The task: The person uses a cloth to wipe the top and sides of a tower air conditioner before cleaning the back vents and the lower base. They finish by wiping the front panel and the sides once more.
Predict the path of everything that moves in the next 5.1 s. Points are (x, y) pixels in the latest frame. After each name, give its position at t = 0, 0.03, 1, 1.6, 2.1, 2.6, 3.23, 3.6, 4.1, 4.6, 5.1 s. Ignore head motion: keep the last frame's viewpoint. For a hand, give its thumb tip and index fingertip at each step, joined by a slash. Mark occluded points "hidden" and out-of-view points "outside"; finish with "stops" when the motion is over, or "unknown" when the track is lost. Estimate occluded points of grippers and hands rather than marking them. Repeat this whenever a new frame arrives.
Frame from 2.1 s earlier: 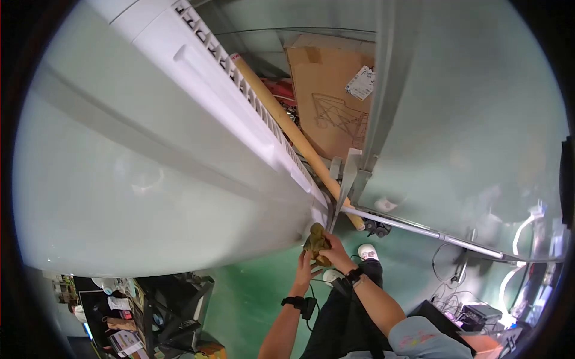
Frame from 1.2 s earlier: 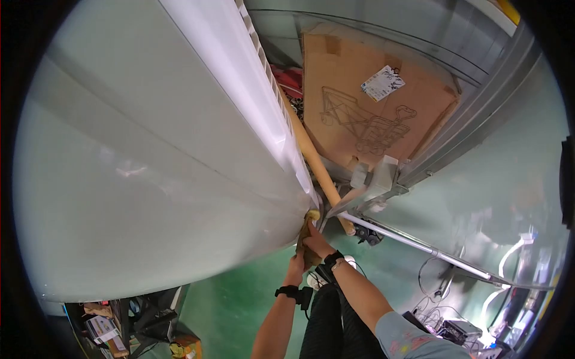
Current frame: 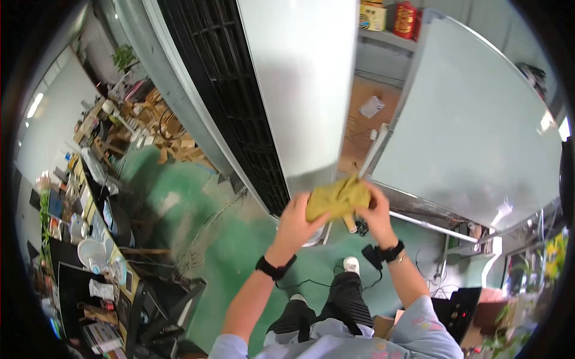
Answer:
olive-yellow cloth: (338, 199) (342, 190) (348, 49) (341, 168) (329, 218) (311, 243) (310, 233) (301, 232) (308, 237) (310, 238) (310, 219)
left hand: (328, 214)/(313, 193) (329, 207)/(313, 184) (331, 92)/(347, 74) (320, 195)/(329, 181) (315, 233)/(321, 227) (306, 248)/(311, 244) (300, 239)/(301, 239) (294, 235)/(295, 235) (299, 243)/(301, 242) (303, 244)/(305, 243) (304, 230)/(307, 228)
right hand: (353, 208)/(360, 183) (358, 200)/(366, 173) (356, 55)/(357, 35) (346, 165)/(339, 159) (331, 215)/(328, 211) (316, 238)/(314, 239) (315, 232)/(322, 228) (304, 232)/(307, 228) (311, 237)/(318, 231) (314, 236)/(322, 230) (314, 217)/(326, 206)

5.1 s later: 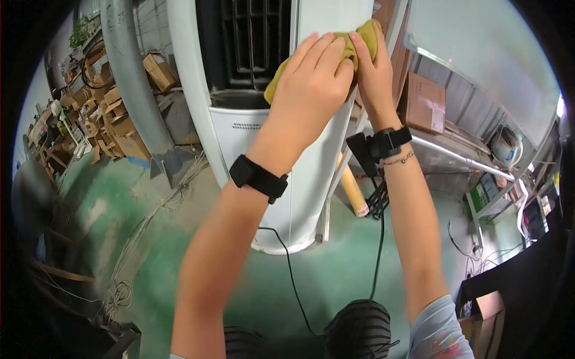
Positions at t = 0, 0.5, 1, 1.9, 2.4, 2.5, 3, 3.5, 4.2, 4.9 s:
olive-yellow cloth: (343, 50) (318, 198) (303, 240) (258, 176) (264, 176) (265, 175) (267, 175) (244, 141) (261, 193) (250, 140)
left hand: (333, 80)/(344, 66) (314, 213)/(319, 207) (298, 243)/(302, 240) (225, 179)/(228, 173) (246, 187)/(243, 180) (249, 188)/(246, 181) (244, 188)/(247, 181) (222, 160)/(220, 146) (237, 203)/(235, 196) (221, 157)/(218, 142)
right hand: (354, 42)/(373, 28) (327, 190)/(334, 179) (308, 228)/(304, 232) (282, 180)/(272, 164) (289, 181)/(267, 176) (289, 182)/(267, 176) (295, 188)/(274, 180) (273, 157)/(254, 141) (285, 204)/(267, 197) (285, 161)/(267, 139)

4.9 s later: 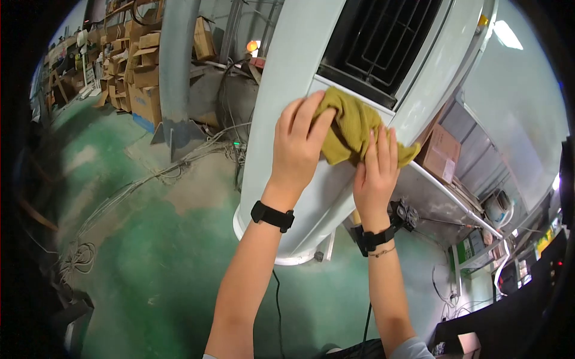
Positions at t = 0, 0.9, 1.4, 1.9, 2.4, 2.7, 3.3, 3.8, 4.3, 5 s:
olive-yellow cloth: (352, 127) (289, 243) (333, 177) (307, 206) (284, 237) (279, 245) (275, 254) (276, 248) (307, 187) (285, 211)
left hand: (314, 131)/(326, 113) (265, 243)/(272, 236) (287, 173)/(294, 169) (273, 198)/(276, 197) (259, 231)/(260, 229) (256, 239)/(257, 239) (253, 247)/(254, 245) (255, 235)/(256, 236) (267, 183)/(268, 174) (264, 214)/(254, 204)
right hand: (367, 161)/(368, 133) (312, 251)/(299, 241) (363, 197)/(355, 182) (335, 224)/(323, 210) (309, 250)/(294, 238) (301, 256)/(289, 245) (292, 261)/(284, 253) (298, 254)/(288, 244) (343, 211)/(331, 196) (309, 230)/(289, 218)

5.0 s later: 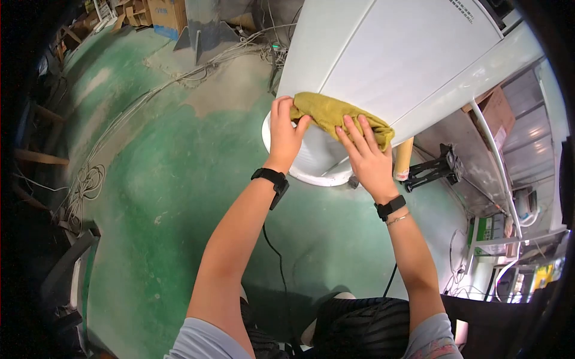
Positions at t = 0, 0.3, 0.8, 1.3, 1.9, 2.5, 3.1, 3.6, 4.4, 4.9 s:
olive-yellow cloth: (334, 116) (323, 133) (314, 162) (314, 168) (347, 106) (316, 145) (309, 164) (313, 172) (358, 192) (354, 182)
left hand: (306, 116)/(295, 101) (300, 133)/(285, 117) (298, 165)/(288, 157) (304, 171)/(294, 169) (317, 95)/(306, 84) (292, 138)/(286, 129) (294, 163)/(286, 156) (302, 174)/(295, 173) (357, 193)/(345, 196) (351, 191)/(346, 180)
right hand: (361, 147)/(341, 125) (351, 160)/(331, 141) (337, 178)/(323, 164) (335, 182)/(323, 167) (371, 134)/(360, 112) (344, 167)/(328, 151) (329, 180)/(322, 170) (331, 183)/(327, 177) (373, 186)/(371, 185) (370, 179)/(359, 168)

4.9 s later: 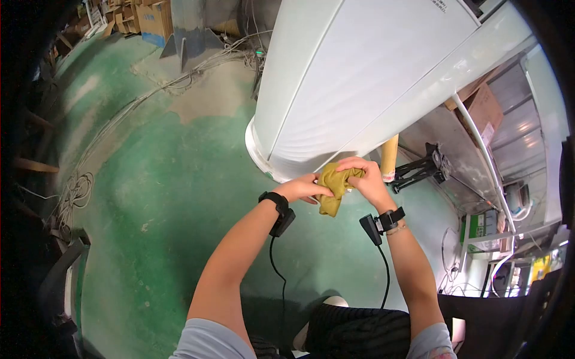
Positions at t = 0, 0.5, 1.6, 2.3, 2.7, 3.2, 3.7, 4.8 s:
olive-yellow cloth: (335, 184) (337, 161) (294, 135) (280, 156) (301, 172) (323, 182) hidden hidden
left hand: (333, 193)/(328, 182) (332, 160)/(335, 148) (280, 148)/(284, 121) (276, 170)/(272, 165) (284, 186)/(284, 180) (306, 195)/(305, 162) unknown
right hand: (351, 180)/(339, 169) (328, 185)/(349, 144) (310, 159)/(292, 141) (286, 171)/(277, 161) (299, 187)/(297, 181) (334, 188)/(325, 173) unknown

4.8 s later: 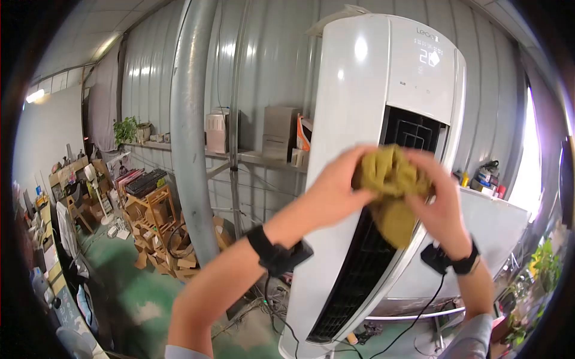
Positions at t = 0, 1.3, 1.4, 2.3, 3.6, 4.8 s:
olive-yellow cloth: (392, 186) (302, 268) (303, 268) (326, 76) (305, 192) (300, 298)
left hand: (374, 191)/(379, 148) (294, 271)/(297, 256) (294, 272)/(298, 258) (310, 77)/(311, 59) (293, 193)/(291, 182) (291, 297)/(294, 290)
right hand: (411, 193)/(405, 155) (314, 276)/(300, 263) (315, 276)/(301, 262) (345, 82)/(299, 61) (315, 200)/(283, 183) (306, 309)/(295, 298)

